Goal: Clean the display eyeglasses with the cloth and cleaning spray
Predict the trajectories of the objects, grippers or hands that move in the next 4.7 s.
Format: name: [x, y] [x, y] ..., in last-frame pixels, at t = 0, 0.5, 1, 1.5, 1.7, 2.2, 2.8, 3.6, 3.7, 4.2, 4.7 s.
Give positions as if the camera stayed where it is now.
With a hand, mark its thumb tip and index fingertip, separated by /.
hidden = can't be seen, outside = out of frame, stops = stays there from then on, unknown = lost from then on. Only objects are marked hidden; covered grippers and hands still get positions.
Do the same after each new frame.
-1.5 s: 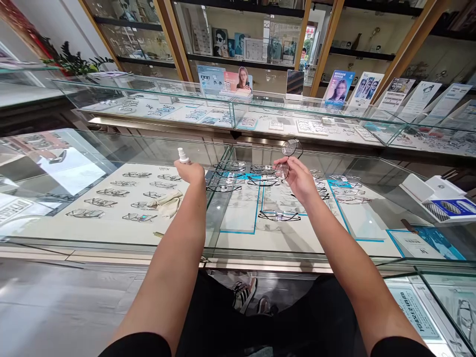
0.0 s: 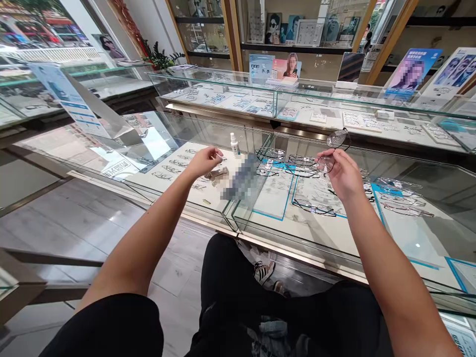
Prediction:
beige cleaning cloth: [218, 176] [215, 180] [246, 160] [298, 151] [302, 153] [307, 163] [311, 164] [299, 158] [301, 157] [300, 151] [303, 160]
round thin-rimmed eyeglasses: [332, 151] [330, 152] [330, 152] [331, 149] [328, 148] [339, 145] [343, 144] [332, 148] [330, 148] [323, 151] [322, 152]
left hand: [222, 158]/[221, 155] [218, 177]/[214, 173] [247, 149]/[255, 144] [298, 142]/[291, 142] [304, 153]/[293, 148] [300, 167]/[302, 153] [309, 166]/[308, 167] [303, 148]/[300, 148] [302, 150]/[299, 143] [304, 146]/[297, 150] [305, 148]/[301, 155]
right hand: [330, 151]/[325, 155] [330, 152]/[325, 156] [329, 152]/[323, 156] [332, 147]/[325, 153] [328, 149]/[321, 155] [338, 145]/[331, 150] [345, 143]/[337, 148] [331, 149]/[326, 153] [330, 150]/[324, 153] [326, 152]/[319, 158] [324, 153]/[318, 159]

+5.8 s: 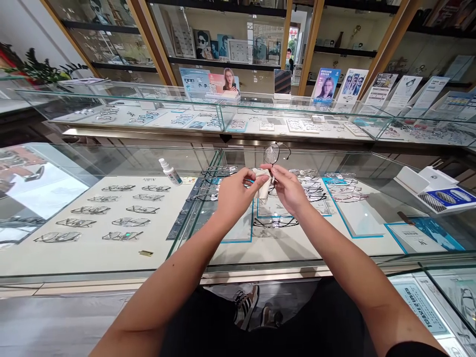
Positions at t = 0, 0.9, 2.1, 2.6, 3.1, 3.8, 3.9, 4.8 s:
beige cleaning cloth: [263, 183] [261, 184] [262, 185] [259, 183] [263, 186] [254, 173] [251, 173] [255, 172]
round thin-rimmed eyeglasses: [272, 166] [269, 166] [270, 166] [269, 167] [269, 168] [266, 166] [264, 168] [260, 181]
left hand: [268, 177]/[257, 183] [271, 179]/[269, 179] [275, 183]/[269, 178] [266, 172]/[263, 185] [277, 185]/[271, 178] [247, 157]/[257, 168] [247, 157]/[257, 166] [262, 174]/[258, 167]
right hand: [270, 168]/[262, 169] [268, 169]/[260, 167] [266, 170]/[257, 169] [267, 170]/[256, 168] [267, 171]/[268, 173] [271, 169]/[273, 173] [265, 175]/[268, 179] [262, 179]/[260, 185]

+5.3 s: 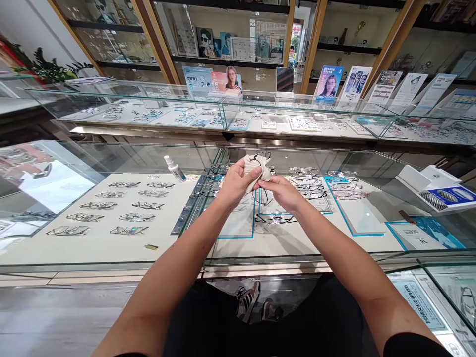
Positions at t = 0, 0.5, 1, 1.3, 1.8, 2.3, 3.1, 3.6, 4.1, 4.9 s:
beige cleaning cloth: [257, 169] [257, 170] [257, 169] [256, 171] [258, 169] [254, 166] [247, 176] [247, 178] [228, 164] [182, 93]
round thin-rimmed eyeglasses: [260, 180] [261, 179] [261, 178] [261, 179] [262, 178] [261, 176] [274, 175] [273, 174] [261, 156] [276, 47]
left hand: [265, 169]/[259, 167] [256, 161]/[257, 165] [265, 169]/[259, 166] [258, 159]/[257, 171] [268, 171]/[261, 166] [249, 155]/[252, 162] [270, 178]/[260, 154] [270, 180]/[260, 156] [255, 159]/[234, 143] [269, 87]/[197, 19]
right hand: [257, 181]/[256, 189] [259, 178]/[259, 185] [258, 180]/[259, 188] [259, 180]/[260, 187] [261, 177]/[263, 183] [264, 173]/[266, 180] [277, 172]/[280, 181] [278, 164]/[276, 173] [291, 169]/[285, 142] [310, 113]/outside

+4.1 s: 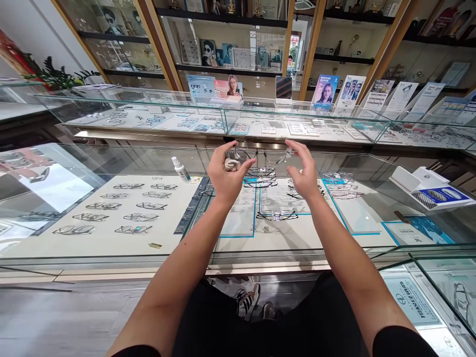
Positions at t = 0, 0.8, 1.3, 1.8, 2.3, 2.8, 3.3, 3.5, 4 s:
beige cleaning cloth: [232, 164] [205, 103] [222, 104] [220, 103] [221, 102] [226, 103] [223, 104] [226, 106] [228, 107]
round thin-rimmed eyeglasses: [262, 157] [275, 70] [275, 92] [275, 91] [279, 88] [281, 89] stops
left hand: [257, 159]/[237, 145] [270, 98]/[218, 51] [274, 109]/[240, 80] [273, 105]/[239, 77] [270, 108]/[241, 76] [272, 104]/[245, 76] [274, 108]/[247, 78] stops
right hand: [289, 169]/[284, 145] [302, 118]/[341, 29] [291, 117]/[304, 84] [292, 115]/[303, 82] [299, 113]/[308, 80] [296, 114]/[309, 79] [299, 114]/[312, 77] [302, 114]/[312, 79] [300, 116]/[309, 81]

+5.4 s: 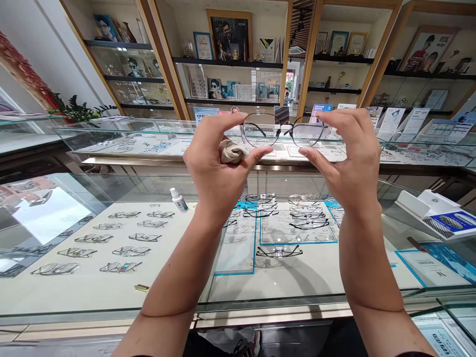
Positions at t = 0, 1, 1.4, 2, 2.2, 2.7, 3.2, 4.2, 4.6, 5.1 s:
beige cleaning cloth: [232, 152] [234, 150] [233, 153] [236, 152] [236, 152] [232, 152] [236, 154] [240, 155] [252, 166] [241, 152]
round thin-rimmed eyeglasses: [284, 131] [283, 128] [281, 128] [284, 129] [284, 129] [284, 132] [288, 133] [294, 159] [292, 174] [293, 155]
left hand: [272, 150]/[246, 118] [272, 147]/[249, 115] [268, 143]/[248, 107] [273, 145]/[248, 117] [274, 146]/[252, 118] [279, 154]/[247, 110] [278, 157]/[251, 115] [277, 163]/[267, 127] [286, 182]/[284, 146] [273, 144]/[266, 138]
right hand: [306, 145]/[309, 117] [302, 151]/[312, 113] [303, 149]/[312, 114] [338, 121]/[322, 131] [331, 123]/[321, 141] [330, 123]/[316, 143] [352, 117]/[316, 135] [338, 120]/[315, 144] [290, 174]/[296, 181] [294, 156]/[295, 162]

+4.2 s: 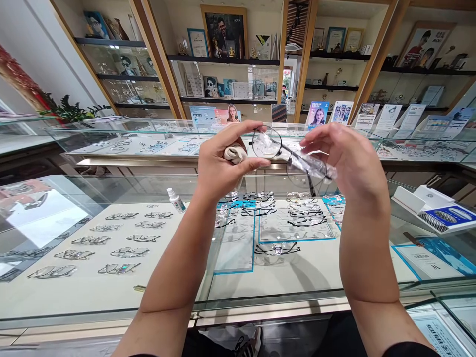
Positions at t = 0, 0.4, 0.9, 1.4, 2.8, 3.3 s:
beige cleaning cloth: [235, 154] [247, 165] [236, 151] [253, 160] [247, 161] [228, 160]
round thin-rimmed eyeglasses: [289, 157] [287, 172] [289, 153] [275, 148] [281, 158] [298, 153]
left hand: [272, 161]/[262, 126] [281, 180]/[279, 145] [268, 143]/[261, 137] [285, 150]/[277, 160] [281, 154]/[274, 163] [270, 151]/[265, 159]
right hand: [331, 118]/[309, 142] [284, 172]/[292, 179] [289, 154]/[291, 160] [275, 158]/[270, 159] [280, 151]/[293, 166] [286, 150]/[298, 163]

